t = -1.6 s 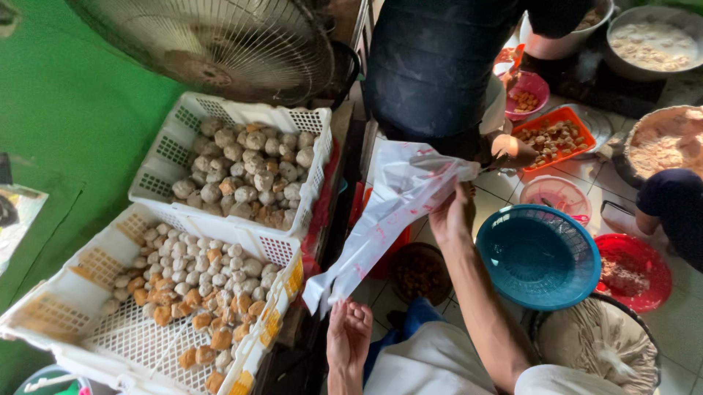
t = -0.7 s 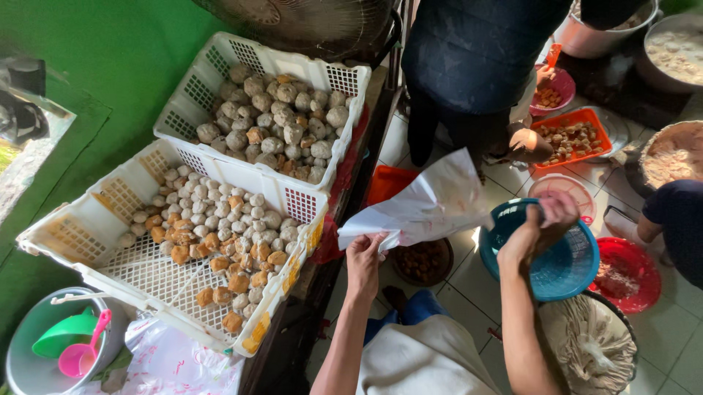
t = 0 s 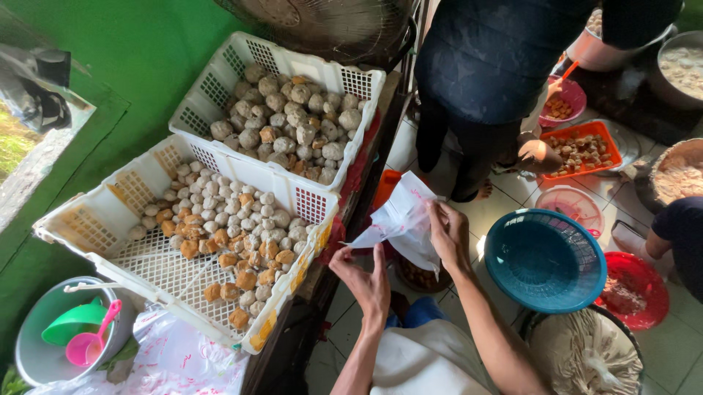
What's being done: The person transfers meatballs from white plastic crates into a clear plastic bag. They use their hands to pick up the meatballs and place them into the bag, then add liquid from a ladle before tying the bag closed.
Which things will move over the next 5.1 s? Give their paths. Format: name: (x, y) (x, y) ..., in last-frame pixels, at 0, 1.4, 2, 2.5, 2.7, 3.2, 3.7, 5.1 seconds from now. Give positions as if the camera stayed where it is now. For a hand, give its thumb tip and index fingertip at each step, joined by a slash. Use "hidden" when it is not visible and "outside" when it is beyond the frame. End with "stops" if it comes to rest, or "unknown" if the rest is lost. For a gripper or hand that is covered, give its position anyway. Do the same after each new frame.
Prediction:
clear plastic bag with red print: (404, 219) (416, 242) (420, 249) (387, 258) (364, 297) (322, 387) outside outside
left hand: (376, 243)/(350, 247) (348, 253)/(356, 246) (383, 273)/(360, 233) (329, 267)/(345, 266) (307, 309)/(319, 297) outside outside outside
right hand: (429, 205)/(423, 202) (486, 203)/(481, 209) (461, 203)/(453, 196) (392, 285)/(390, 251) (390, 323)/(376, 281) (314, 271)/(305, 259) (281, 230)/(271, 208) (94, 383)/(99, 341)

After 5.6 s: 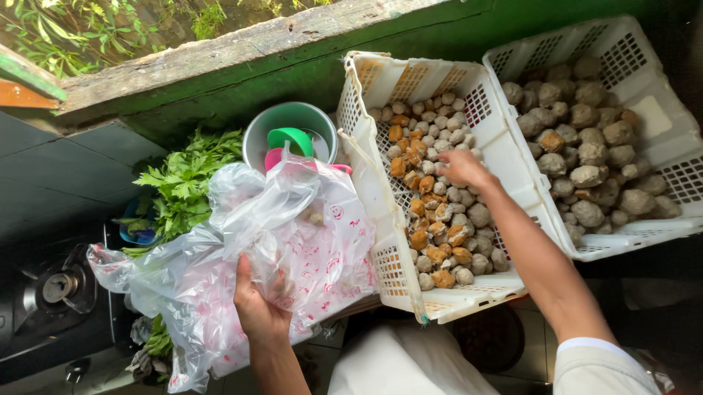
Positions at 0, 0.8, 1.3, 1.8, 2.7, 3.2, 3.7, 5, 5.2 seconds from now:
clear plastic bag with red print: (288, 225) (286, 224) (300, 216) (297, 220) (297, 221) (297, 221) (290, 225) (275, 224) (284, 217)
pair of grey meatballs: hidden hidden (396, 191) (306, 241) (306, 241) (306, 241) (306, 241) hidden hidden
left hand: (242, 258)/(261, 244) (247, 260)/(265, 250) (265, 251)/(287, 247) (262, 246)/(286, 243) (256, 254)/(278, 249) (255, 256)/(272, 247) (253, 258)/(276, 255) (245, 266)/(263, 258) (250, 252)/(273, 248)
right hand: (434, 170)/(436, 153) (454, 196)/(438, 184) (377, 193)/(370, 188) (448, 186)/(448, 173) (421, 233)/(415, 227) (426, 287)/(421, 279) (432, 266)/(424, 260) (370, 100)/(365, 105) (338, 158)/(330, 171)

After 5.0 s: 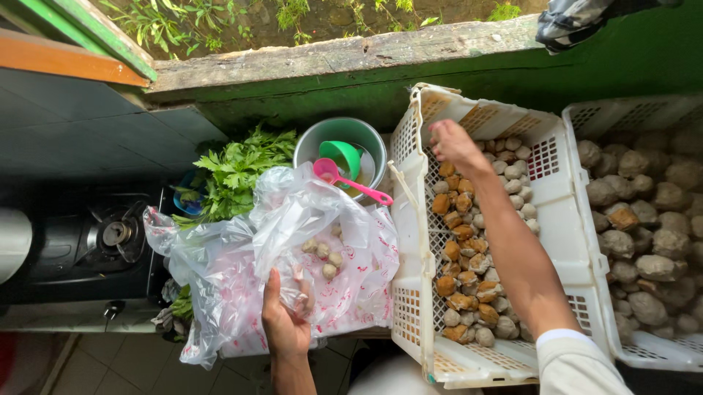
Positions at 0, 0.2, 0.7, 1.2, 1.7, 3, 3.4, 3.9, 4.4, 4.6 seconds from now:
left hand: (270, 271)/(289, 266) (278, 260)/(300, 261) (267, 264)/(295, 266) (267, 256)/(289, 260) (285, 259)/(306, 253) (275, 264)/(298, 260) (262, 279)/(281, 274) (277, 273)/(294, 266) (269, 279)/(282, 269) (272, 279)/(287, 272)
right hand: (432, 123)/(426, 126) (384, 185)/(374, 194) (447, 127)/(448, 117) (445, 151)/(437, 142) (320, 242)/(315, 219) (365, 224)/(355, 211) (499, 149)/(512, 133) (473, 168)/(457, 164) (502, 131)/(501, 123) (514, 165)/(527, 150)

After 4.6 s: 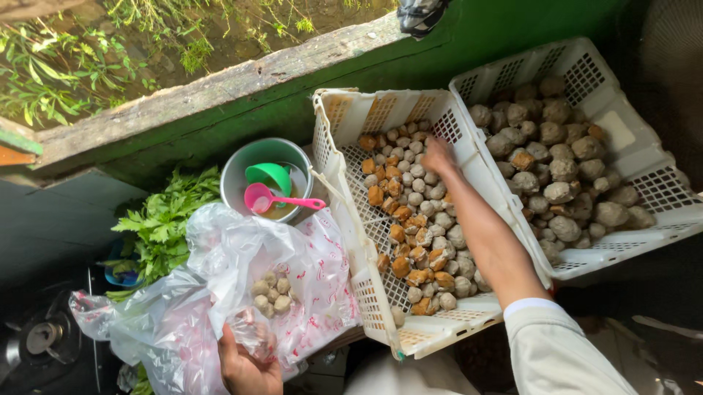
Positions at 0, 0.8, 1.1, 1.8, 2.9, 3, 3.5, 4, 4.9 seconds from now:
clear plastic bag with red print: (259, 276) (268, 281) (268, 284) (261, 293) (259, 298) (259, 293) (259, 291) (251, 299) (238, 303)
left hand: (222, 332)/(237, 319) (231, 323)/(250, 311) (224, 333)/(236, 314) (220, 338)/(238, 328) (217, 349)/(208, 321) (217, 345)/(210, 315) (221, 336)/(216, 307) (218, 338)/(210, 307) (199, 332)/(199, 295)
right hand: (423, 157)/(430, 141) (378, 157)/(366, 153) (274, 276)/(257, 255) (472, 294)/(478, 284) (406, 226)/(401, 227) (448, 254)/(461, 262) (473, 298)/(477, 281) (462, 295)/(465, 294) (453, 242)/(461, 248)

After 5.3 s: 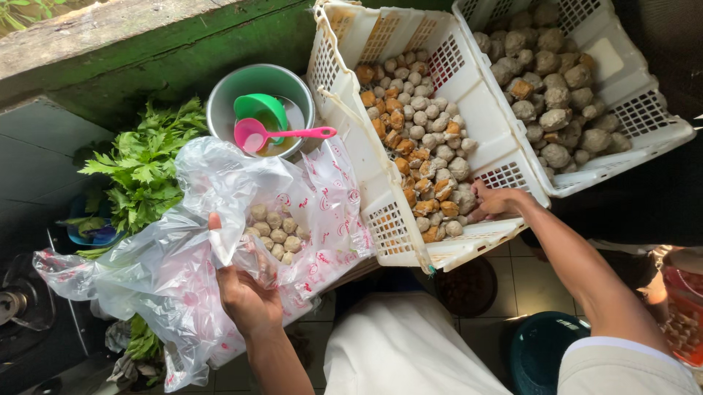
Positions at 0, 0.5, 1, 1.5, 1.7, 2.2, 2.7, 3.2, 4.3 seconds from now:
handful of grey meatballs: hidden hidden hidden (453, 199) (401, 163) hidden hidden hidden hidden
left hand: (221, 251)/(212, 216) (221, 253)/(212, 218) (229, 246)/(218, 215) (227, 253)/(215, 223) (232, 259)/(221, 229) (223, 260)/(209, 231) (231, 259)/(218, 227) (225, 268)/(222, 246) (235, 279)/(212, 257)
right hand: (473, 216)/(474, 194) (475, 207)/(471, 185) (469, 211)/(442, 196) (442, 213)/(439, 207) (394, 169)/(384, 171) (416, 155)/(416, 165) (447, 242)/(435, 215) (442, 213)/(436, 204) (459, 161)/(458, 152)

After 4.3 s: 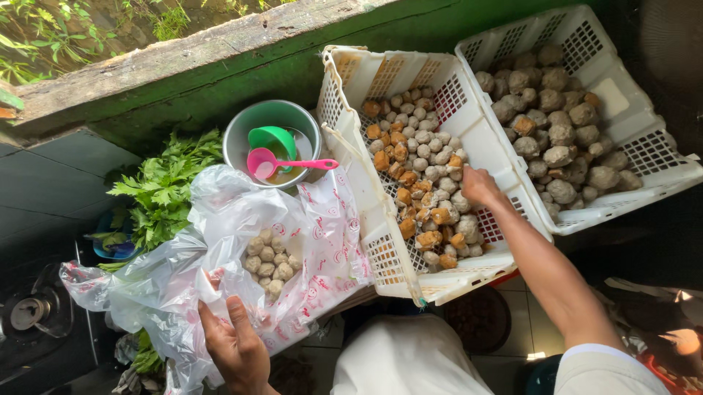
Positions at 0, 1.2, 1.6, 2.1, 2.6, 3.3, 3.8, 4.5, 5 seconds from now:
clear plastic bag with red print: (259, 252) (260, 249) (262, 247) (262, 247) (248, 258) (248, 266) (261, 262) stops
handful of grey meatballs: hidden hidden hidden (414, 128) (312, 176) hidden hidden hidden hidden
left hand: (232, 298)/(213, 275) (234, 305)/(211, 296) (242, 302)/(228, 293) (240, 303)/(233, 289) (216, 309)/(208, 284) (200, 333)/(187, 305) (212, 333)/(202, 313) (234, 332)/(229, 309) (238, 305)/(223, 283)
right hand: (464, 190)/(464, 182) (393, 113)/(400, 100) (391, 128)/(394, 119) (411, 137)/(406, 129) (317, 179)/(295, 162) (393, 68)/(386, 65) (411, 104)/(412, 91) (388, 97)/(378, 92) (285, 196)/(264, 192)

